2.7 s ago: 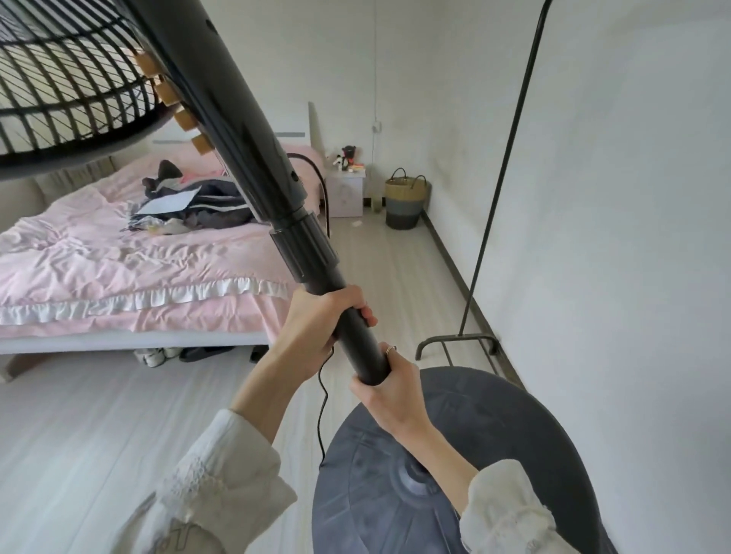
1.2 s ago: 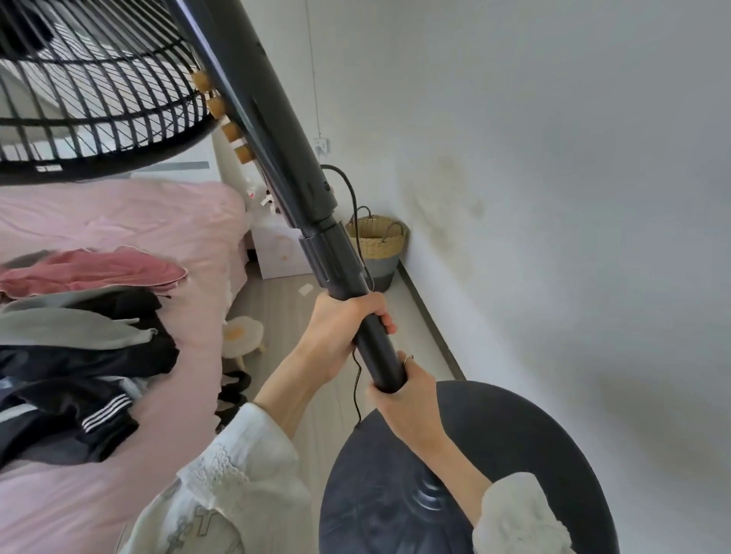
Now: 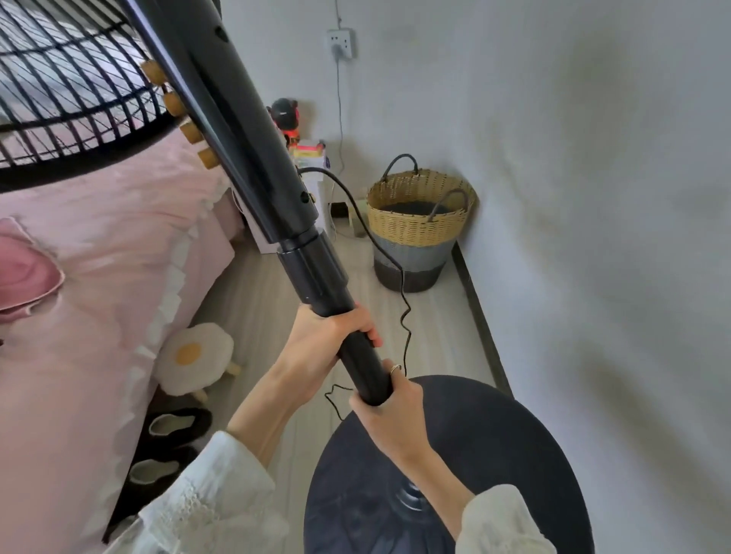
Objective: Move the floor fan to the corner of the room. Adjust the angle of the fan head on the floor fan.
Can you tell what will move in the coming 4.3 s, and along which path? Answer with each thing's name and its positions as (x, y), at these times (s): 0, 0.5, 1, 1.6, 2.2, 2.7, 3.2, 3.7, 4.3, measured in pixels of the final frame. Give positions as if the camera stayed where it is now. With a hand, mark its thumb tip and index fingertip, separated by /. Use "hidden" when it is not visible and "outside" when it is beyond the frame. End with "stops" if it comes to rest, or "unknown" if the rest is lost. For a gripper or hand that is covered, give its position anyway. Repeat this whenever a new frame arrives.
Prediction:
black pedestal floor fan: (272, 206) (370, 348) (405, 367) (454, 353) (460, 339) (465, 336) (477, 352) (482, 362) (483, 363)
left hand: (377, 324)/(371, 325) (413, 418)/(412, 420) (443, 433)/(439, 432) (473, 417)/(472, 418) (478, 400)/(478, 400) (480, 396)/(478, 395) (473, 399)/(476, 381) (499, 381)/(483, 356) (495, 381)/(487, 367)
right hand: (350, 393)/(366, 388) (393, 444)/(402, 440) (422, 447)/(430, 443) (445, 426)/(452, 416) (451, 416)/(457, 406) (450, 413)/(456, 400) (458, 396)/(463, 390) (466, 388)/(472, 377) (467, 379)/(470, 374)

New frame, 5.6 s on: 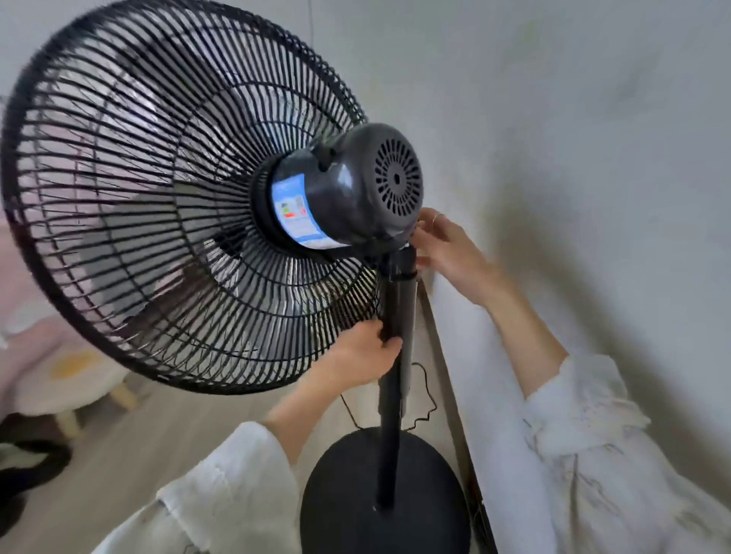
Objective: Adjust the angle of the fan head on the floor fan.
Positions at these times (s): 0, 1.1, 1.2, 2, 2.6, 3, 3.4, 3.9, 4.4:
left hand: (396, 337)/(386, 328) (311, 138)/(355, 203) (318, 131)/(354, 201) (402, 88)/(388, 179) (380, 115)/(371, 197) (407, 179)/(386, 197) (369, 269)/(358, 215) (366, 406)/(360, 374) (395, 429)/(394, 413)
right hand: (396, 226)/(392, 217) (367, 269)/(384, 247) (365, 270)/(387, 249) (355, 270)/(380, 245) (356, 282)/(370, 256) (366, 277)/(376, 249) (369, 324)/(383, 309) (366, 343)/(373, 325) (396, 408)/(400, 394)

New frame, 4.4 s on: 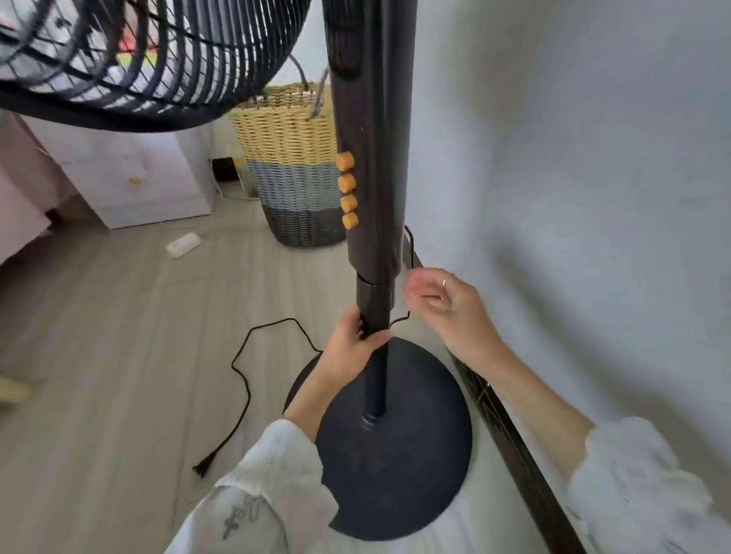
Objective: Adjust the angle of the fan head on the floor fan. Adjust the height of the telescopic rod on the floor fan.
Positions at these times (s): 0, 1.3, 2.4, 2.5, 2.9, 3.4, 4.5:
left hand: (391, 332)/(386, 312) (393, 325)/(371, 308) (399, 315)/(392, 307) (400, 314)/(395, 308) (392, 322)/(386, 329) (394, 324)/(388, 324) (385, 327)/(384, 334)
right hand: (395, 301)/(396, 281) (348, 286)/(366, 281) (357, 295)/(371, 278) (359, 293)/(375, 278) (346, 276)/(367, 259) (348, 291)/(353, 283) (335, 278)/(374, 262)

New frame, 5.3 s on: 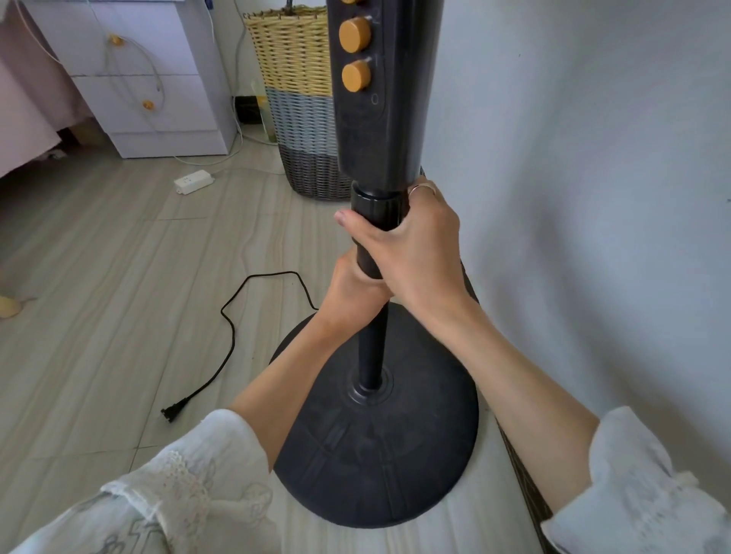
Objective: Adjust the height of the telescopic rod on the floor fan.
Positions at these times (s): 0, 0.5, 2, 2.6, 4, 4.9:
left hand: (409, 260)/(410, 248) (403, 264)/(402, 263) (401, 277)/(391, 272) (401, 278)/(391, 272) (402, 280)/(391, 273) (379, 123)/(391, 133)
right hand: (334, 209)/(377, 194) (336, 197)/(381, 188) (361, 220)/(372, 189) (373, 220)/(377, 197) (363, 230)/(366, 199) (378, 193)/(356, 197)

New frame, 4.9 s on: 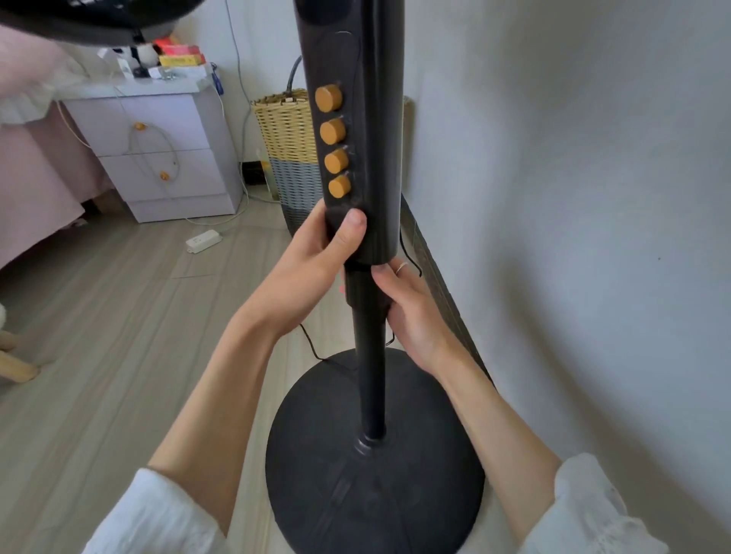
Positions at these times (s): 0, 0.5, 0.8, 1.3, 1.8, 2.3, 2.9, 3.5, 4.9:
black pedestal floor fan: (363, 200) (366, 192) (363, 180) (366, 173) (364, 172) (369, 169) (337, 152) (334, 127) (380, 117)
left hand: (363, 212)/(375, 214) (363, 204)/(370, 204) (365, 186)/(365, 185) (370, 183)/(360, 170) (369, 184)/(363, 168) (385, 174)/(370, 163) (390, 160)/(362, 149) (388, 125)/(362, 109) (394, 265)/(370, 247)
right hand: (367, 262)/(350, 264) (374, 254)/(356, 260) (375, 255)/(356, 261) (332, 283)/(379, 258) (335, 286)/(367, 249) (348, 242)/(361, 246) (335, 224)/(342, 227) (329, 240)/(336, 234) (303, 138)/(355, 96)

